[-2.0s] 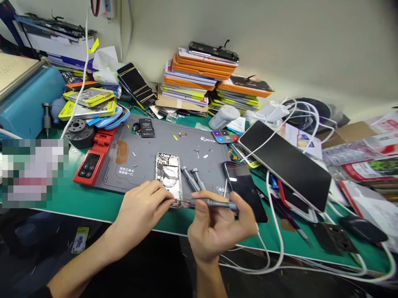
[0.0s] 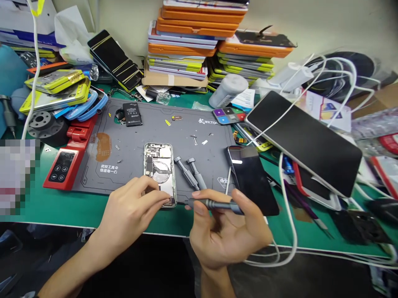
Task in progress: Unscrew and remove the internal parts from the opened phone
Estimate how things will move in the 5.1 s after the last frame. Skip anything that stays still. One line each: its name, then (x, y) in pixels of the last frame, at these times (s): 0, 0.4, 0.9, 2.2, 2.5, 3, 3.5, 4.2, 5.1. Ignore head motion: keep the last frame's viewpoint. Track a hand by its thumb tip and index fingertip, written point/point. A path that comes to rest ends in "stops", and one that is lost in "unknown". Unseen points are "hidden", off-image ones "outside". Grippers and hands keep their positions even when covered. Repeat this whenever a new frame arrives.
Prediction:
gray precision screwdriver: (215, 204) (200, 207) hidden (218, 203) (206, 207) (222, 198) (222, 203) (202, 197) (245, 188)
small black and silver phone module: hidden hidden hidden hidden hidden (158, 200) (139, 193) (112, 187) (94, 170)
left hand: (165, 196)/(167, 196) (159, 196)/(167, 195) (156, 197)/(166, 195) (164, 204)/(166, 199) (165, 206)/(167, 206) (154, 197)/(163, 193) (137, 195)/(138, 196) (112, 184)/(117, 178) (129, 190)/(133, 188)
right hand: (193, 198)/(234, 190) (183, 203)/(204, 202) unknown

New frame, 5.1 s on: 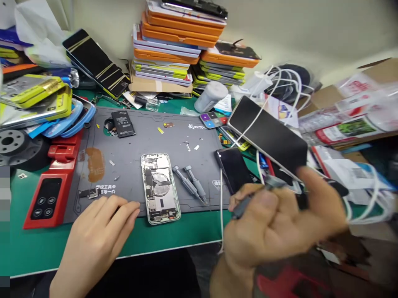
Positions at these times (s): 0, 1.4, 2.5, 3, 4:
gray precision screwdriver: (252, 199) (173, 202) (163, 206) (188, 211) (173, 197)
left hand: (133, 212)/(137, 209) (135, 212)/(139, 209) (137, 210)/(140, 206) (142, 208)/(143, 210) (139, 207)/(142, 207)
right hand: (244, 189)/(261, 166) (165, 204)/(178, 188) (167, 208)/(172, 189) (186, 209)/(225, 194) (167, 201)/(184, 181)

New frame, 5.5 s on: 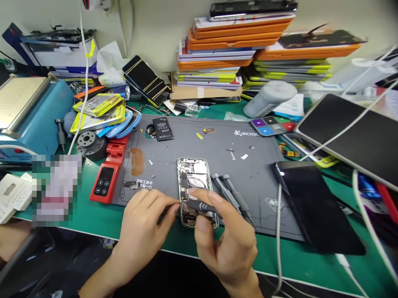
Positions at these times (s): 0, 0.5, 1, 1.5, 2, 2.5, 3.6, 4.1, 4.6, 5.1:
gray precision screwdriver: (200, 206) (210, 204) (220, 202) (217, 194) (218, 191) (228, 197) (253, 181) (249, 194) stops
gray precision screwdriver: (237, 196) (237, 196) (237, 196) (237, 196) (237, 196) (237, 196) (237, 196) (234, 219) (220, 218) (219, 217)
left hand: (175, 204)/(178, 208) (179, 205)/(180, 201) (181, 203)/(181, 205) (182, 209)/(181, 210) (184, 210)/(186, 211) (184, 212)/(186, 210) (163, 206)/(157, 228) (162, 208)/(159, 232) (164, 209)/(159, 233) (166, 209)/(162, 232)
right hand: (197, 213)/(210, 196) (203, 209)/(226, 192) (206, 205)/(239, 183) (210, 200)/(231, 173) (211, 197)/(231, 170) (225, 201)/(248, 172) (232, 188)/(230, 183) (219, 219)/(268, 208) (210, 217)/(232, 208) (212, 216)/(229, 208)

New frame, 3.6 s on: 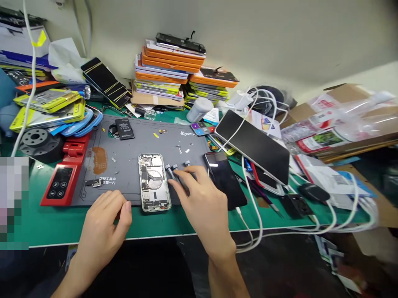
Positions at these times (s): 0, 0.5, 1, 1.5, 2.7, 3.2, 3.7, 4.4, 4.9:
gray precision screwdriver: (190, 169) (187, 178) stops
gray precision screwdriver: (180, 177) (176, 194) (169, 197) (170, 197) (171, 199) (187, 190) (158, 200) (157, 196) (184, 200)
left hand: (124, 200)/(119, 222) (124, 201)/(120, 224) (126, 203)/(121, 225) (127, 202)/(124, 224) (141, 203)/(147, 201) (139, 204)/(141, 206) (137, 199)/(142, 201) (143, 194)/(142, 199) (144, 203)/(148, 204)
right hand: (177, 176)/(177, 173) (168, 200)/(191, 181) (163, 201)/(172, 186) (164, 200)/(171, 187) (163, 203)/(179, 185) (179, 195)/(173, 181) (153, 196)/(148, 198) (153, 193)/(149, 195) (174, 193)/(171, 184)

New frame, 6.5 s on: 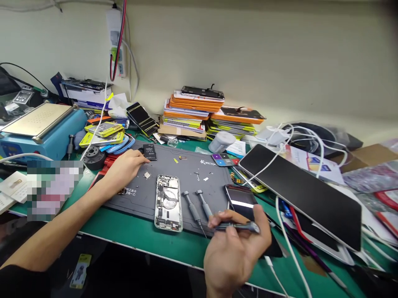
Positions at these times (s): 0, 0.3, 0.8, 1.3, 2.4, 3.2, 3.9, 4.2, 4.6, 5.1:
gray precision screwdriver: (235, 227) (212, 211) (202, 211) (172, 209) (165, 210) (168, 213) (174, 211) (176, 213) (183, 216) (179, 217)
left hand: (141, 160)/(149, 163) (150, 190)/(153, 187) (151, 202)/(153, 203) (153, 203)/(155, 207) (152, 203)/(154, 208) (150, 202)/(153, 206) (152, 204)/(154, 205) (158, 213)/(155, 214) (155, 206)/(152, 213) (154, 205)/(149, 214)
right hand: (229, 222)/(259, 204) (201, 212)/(218, 194) (190, 211)/(209, 196) (168, 212)/(174, 197) (166, 217)/(167, 199) (169, 222)/(173, 204) (169, 217)/(182, 200) (174, 217)/(188, 203) (180, 218)/(188, 205) (174, 218)/(180, 208)

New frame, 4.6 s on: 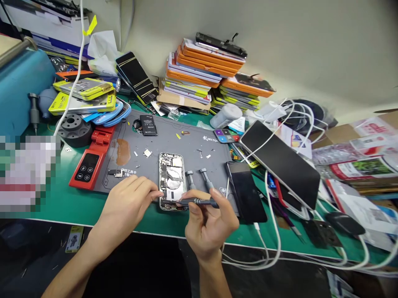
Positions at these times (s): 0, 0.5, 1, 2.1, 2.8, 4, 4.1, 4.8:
gray precision screwdriver: (207, 180) (207, 180) (207, 180) (207, 180) (207, 180) (187, 203) (186, 203) (189, 205)
gray precision screwdriver: (199, 202) (193, 202) (194, 204) (205, 205) (210, 183) (214, 181) stops
left hand: (160, 190)/(154, 197) (158, 189)/(151, 199) (160, 190)/(152, 199) (168, 204)/(169, 202) (167, 201)/(168, 198) (159, 195)/(164, 194) stops
right hand: (189, 202)/(211, 192) (181, 202)/(198, 195) (194, 210)/(207, 198) (198, 208)/(233, 197) (204, 180)/(203, 172) (185, 207)/(204, 194) stops

